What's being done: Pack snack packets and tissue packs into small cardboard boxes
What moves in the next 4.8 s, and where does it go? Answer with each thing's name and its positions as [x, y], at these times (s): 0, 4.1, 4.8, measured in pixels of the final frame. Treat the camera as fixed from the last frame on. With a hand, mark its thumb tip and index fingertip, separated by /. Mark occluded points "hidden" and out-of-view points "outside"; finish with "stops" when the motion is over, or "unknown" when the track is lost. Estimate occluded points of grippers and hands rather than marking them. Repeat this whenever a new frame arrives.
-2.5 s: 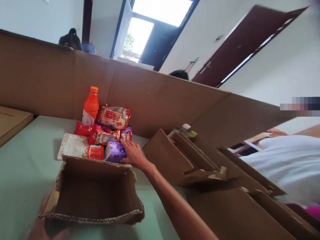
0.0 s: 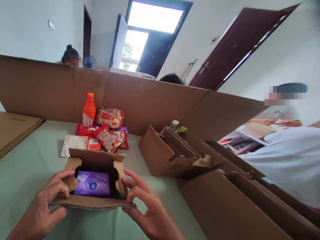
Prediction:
small cardboard box: [94, 183] hidden [18, 116]
small cardboard box with notched flaps: hidden [147, 198] [128, 194]
right hand: [126, 204]/[129, 208] [181, 234]/[168, 236] [144, 204]/[139, 189]

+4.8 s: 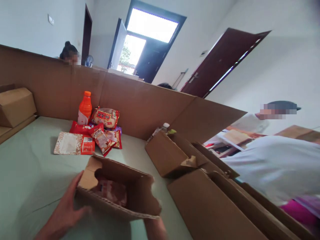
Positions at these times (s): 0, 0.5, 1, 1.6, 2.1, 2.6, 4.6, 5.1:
small cardboard box with notched flaps: [119, 190] [81, 172] [78, 172] [76, 181] [73, 175] [76, 177] hidden hidden
small taped cardboard box: [167, 155] [167, 155] [167, 155] [167, 155] [167, 155] [167, 155] [167, 155] [166, 148]
red snack packet: [102, 139] [98, 138] [123, 119] [73, 167] [73, 170] [73, 170] hidden hidden
left hand: [91, 205]/[84, 171] [60, 185]/[52, 168] unknown
right hand: [134, 200]/[130, 186] [103, 140]/[104, 137] [123, 128]/[128, 127] [88, 169]/[85, 167] [107, 162]/[103, 159] [103, 184]/[101, 165] [87, 196]/[84, 182] [170, 145]/[173, 136]

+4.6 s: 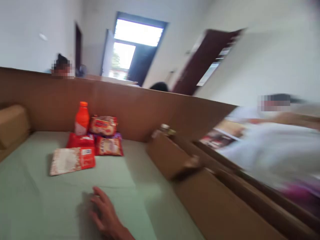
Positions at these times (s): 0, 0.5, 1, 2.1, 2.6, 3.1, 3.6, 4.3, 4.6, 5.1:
small taped cardboard box: [169, 157] [175, 156] [124, 185] hidden [84, 205] [90, 197] stops
white Three Squirrels pouch: [73, 160] [73, 160] [73, 160] [76, 161] [132, 157] [175, 218] outside outside outside [177, 179]
right hand: [94, 220]/[89, 204] [176, 152]/[178, 142] [145, 192]/[141, 196] [81, 168]/[78, 166] [137, 158]/[131, 156] [185, 221]/[170, 210] outside/[199, 214] outside outside [181, 187]/[177, 184]

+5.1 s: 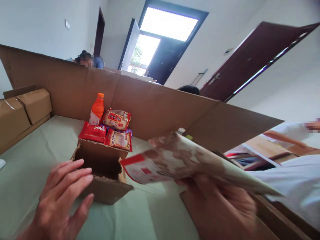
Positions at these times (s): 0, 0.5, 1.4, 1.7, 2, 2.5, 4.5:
small taped cardboard box: [102, 172] [104, 172] [107, 171] [110, 171] [106, 172] [103, 179] [60, 112]
white Three Squirrels pouch: [190, 163] [97, 174] [110, 169] [110, 169] hidden hidden hidden
left hand: [84, 192]/[93, 181] [73, 177]/[78, 184] [80, 173]/[77, 158] [84, 170]/[84, 156] [84, 166]/[85, 151] [77, 199]/[86, 174] [103, 203]/[110, 181]
right hand: [190, 173]/[186, 172] [108, 173]/[105, 178] [136, 173]/[128, 171] [137, 155]/[133, 146] [128, 180]/[121, 169] [124, 175]/[117, 170] [219, 206]/[210, 199]

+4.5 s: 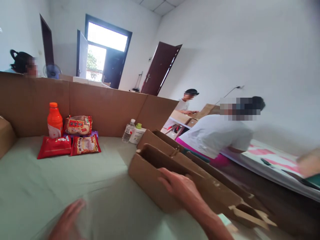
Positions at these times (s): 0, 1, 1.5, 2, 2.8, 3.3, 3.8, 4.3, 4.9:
plain cardboard box: [156, 177] [82, 181] [81, 180] [80, 179] [85, 183] [85, 180] [85, 182] [87, 182] [86, 185]
rice cracker bag: [78, 125] [78, 125] [81, 128] [79, 141] [76, 180] [82, 176] [82, 176] [82, 176] hidden
left hand: [77, 228]/[80, 198] [48, 199]/[53, 204] unknown
right hand: [162, 177]/[157, 174] [107, 139]/[108, 142] [85, 123]/[89, 120] unknown

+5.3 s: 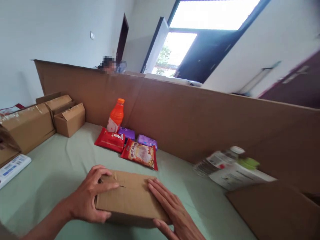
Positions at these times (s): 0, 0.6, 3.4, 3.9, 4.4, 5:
plain cardboard box: [131, 198] [50, 144] [62, 133] stops
small cardboard box with torn flaps: [273, 210] hidden hidden [134, 211] [136, 201] [131, 198]
red and yellow snack packet: [140, 154] [140, 154] [140, 151] [191, 135] [136, 204] [135, 207]
left hand: [103, 211]/[118, 187] [44, 148]/[39, 138] unknown
right hand: [151, 217]/[150, 185] [116, 200]/[113, 192] [150, 150]/[147, 145] [193, 145]/[191, 147] [160, 216]/[154, 220] [193, 229]/[180, 224]

